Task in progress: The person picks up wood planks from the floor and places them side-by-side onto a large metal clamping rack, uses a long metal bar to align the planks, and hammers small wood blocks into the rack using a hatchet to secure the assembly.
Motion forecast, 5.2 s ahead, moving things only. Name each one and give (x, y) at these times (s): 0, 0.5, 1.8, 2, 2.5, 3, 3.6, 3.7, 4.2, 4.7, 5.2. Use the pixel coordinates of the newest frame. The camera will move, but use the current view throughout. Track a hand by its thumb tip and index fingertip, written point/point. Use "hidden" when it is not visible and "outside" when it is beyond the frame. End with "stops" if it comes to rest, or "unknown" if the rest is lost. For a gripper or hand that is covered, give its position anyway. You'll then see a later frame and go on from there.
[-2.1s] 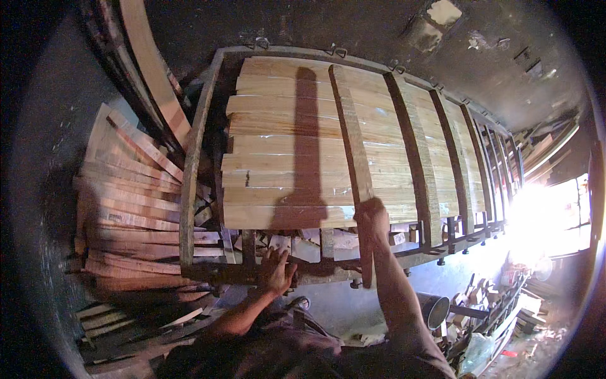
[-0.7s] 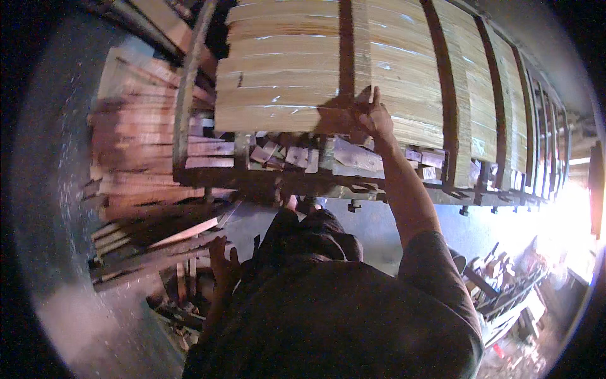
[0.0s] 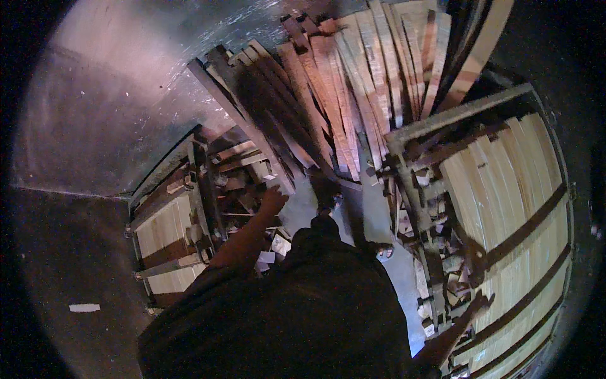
rough pitted wooden batten: hidden hidden (321, 20) (426, 78) (495, 168) (505, 158) (478, 176) (476, 175) (479, 162) (359, 89) (265, 70)
left hand: (287, 196)/(280, 187) (297, 78)/(290, 73) unknown
right hand: (483, 290)/(494, 293) (392, 332)/(410, 321) (319, 164)/(360, 151) (356, 185)/(380, 188) (385, 255)/(424, 251) (433, 195)/(461, 196) (445, 210)/(444, 214) (447, 207)/(443, 204) (404, 211)/(431, 219) (350, 221)/(372, 204) (335, 299)/(346, 292)

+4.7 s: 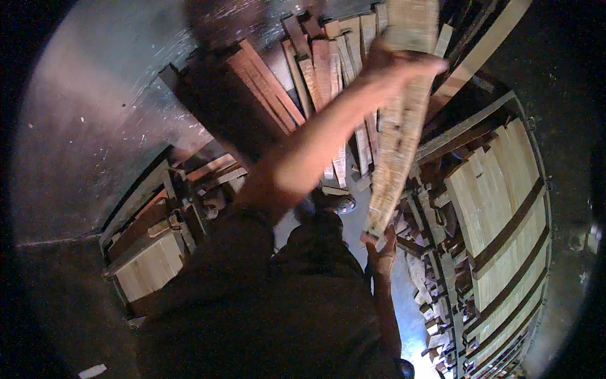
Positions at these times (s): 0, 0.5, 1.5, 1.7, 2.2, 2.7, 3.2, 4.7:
rough pitted wooden batten: (402, 123) (266, 81) hidden hidden hidden hidden hidden hidden
smooth pale wooden batten: hidden (316, 101) (324, 111) (359, 94) (467, 97) (500, 174) (493, 171) (484, 179)
left hand: (440, 73)/(429, 53) (287, 90)/(279, 85) (322, 106)/(320, 102) (362, 109)/(367, 94) (524, 13)/(523, 15) (387, 191)/(388, 173) (301, 203)/(295, 188) (317, 179)/(320, 170)
right hand: (371, 245)/(392, 227) (355, 314)/(363, 305) (334, 281)/(345, 274) (336, 214)/(360, 199) (366, 167)/(374, 162) (477, 176)/(475, 176) (464, 179)/(481, 185) (468, 182)/(485, 174)

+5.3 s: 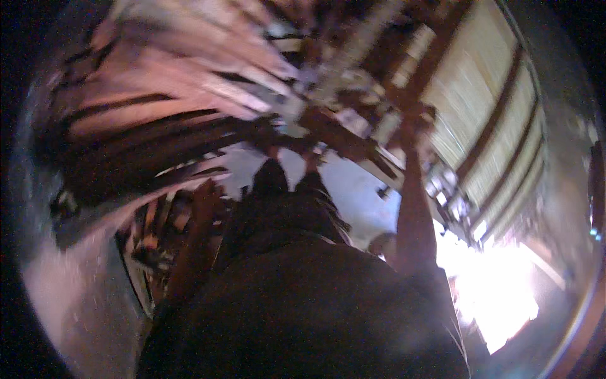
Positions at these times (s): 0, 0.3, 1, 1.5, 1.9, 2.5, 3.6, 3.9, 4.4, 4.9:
smooth pale wooden batten: (431, 71) (447, 54) (447, 48) (440, 50) (449, 70) stops
saw-marked wooden batten: hidden hidden hidden hidden hidden hidden (118, 186) (130, 183) (120, 201) (158, 209)
left hand: (226, 189)/(224, 187) (233, 173)/(225, 164) (200, 85)/(187, 88) (214, 203)/(211, 201) (175, 243)/(170, 236) (83, 236)/(75, 244) (83, 160)/(64, 158) (117, 135)/(97, 123) (97, 143)/(83, 149) (159, 206)/(127, 194)
right hand: (406, 121)/(421, 111) (419, 120)/(431, 112) (425, 111)/(439, 100) (428, 103)/(443, 88) (427, 150)/(450, 134) (358, 253)/(367, 241) (350, 258)/(357, 245) (342, 271)/(349, 262) (333, 267)/(337, 259) (331, 262)/(338, 249)

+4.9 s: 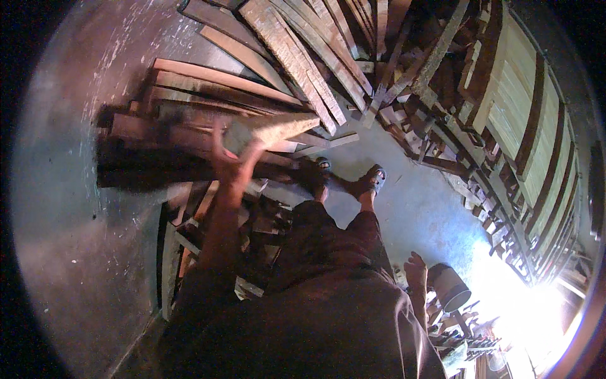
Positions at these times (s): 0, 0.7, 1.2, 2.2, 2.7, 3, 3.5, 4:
saw-marked wooden batten: (265, 130) (360, 188) (427, 235) (532, 116) (519, 103) (532, 114) (563, 97) outside
left hand: (257, 141)/(221, 119) (405, 276)/(424, 251) (394, 172)/(394, 169) (350, 179)/(346, 168) (329, 252)/(322, 243) (348, 230)/(338, 218) (542, 55)/(523, 40) (406, 10)/outside
right hand: (405, 264)/(411, 252) (386, 190)/(363, 191) (439, 333)/(441, 280) (513, 143)/(521, 129) (503, 126)/(509, 115) (522, 141)/(525, 132) (529, 211)/(554, 183) (423, 158)/(421, 127)

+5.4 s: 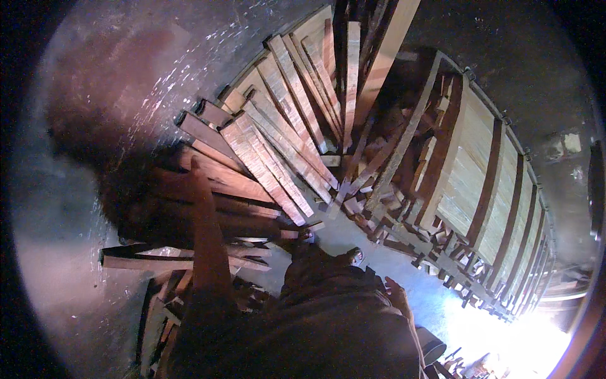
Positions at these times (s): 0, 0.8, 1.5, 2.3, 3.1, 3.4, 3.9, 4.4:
reddish wooden batten: (265, 171) (265, 171) (260, 177) (302, 232) (283, 219) (282, 221) (260, 206) (258, 198)
long dark metal bar: hidden hidden hidden hidden (204, 236) (204, 236) (204, 236) (189, 230)
left hand: (191, 155)/(157, 167) (198, 150)/(186, 132) (243, 143)/(240, 125) (300, 257)/(306, 247) (288, 242)/(279, 224) (183, 198)/(172, 186) (189, 172)/(182, 162) (182, 212)/(170, 209)
right hand: (380, 292)/(386, 277) (372, 307)/(380, 293) (369, 318)/(376, 303) (329, 268)/(332, 237) (285, 243)/(276, 215) (265, 241)/(259, 225) (239, 229)/(235, 213) (237, 211)/(232, 190)

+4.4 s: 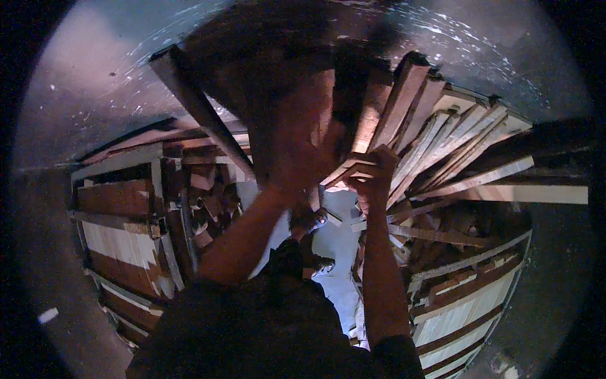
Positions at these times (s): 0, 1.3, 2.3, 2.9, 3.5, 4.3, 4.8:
reddish wooden batten: (348, 168) (308, 145) hidden hidden hidden hidden hidden
long dark metal bar: (301, 142) (176, 169) (275, 176) (383, 277) outside outside (414, 374)
left hand: (328, 125)/(320, 106) (164, 152)/(142, 131) (281, 251)/(282, 238) (358, 371)/(371, 366) outside outside outside/(425, 370)
right hand: (346, 173)/(366, 153) (328, 103)/(330, 74) (282, 272)/(299, 250) (323, 307)/(339, 299) outside outside outside

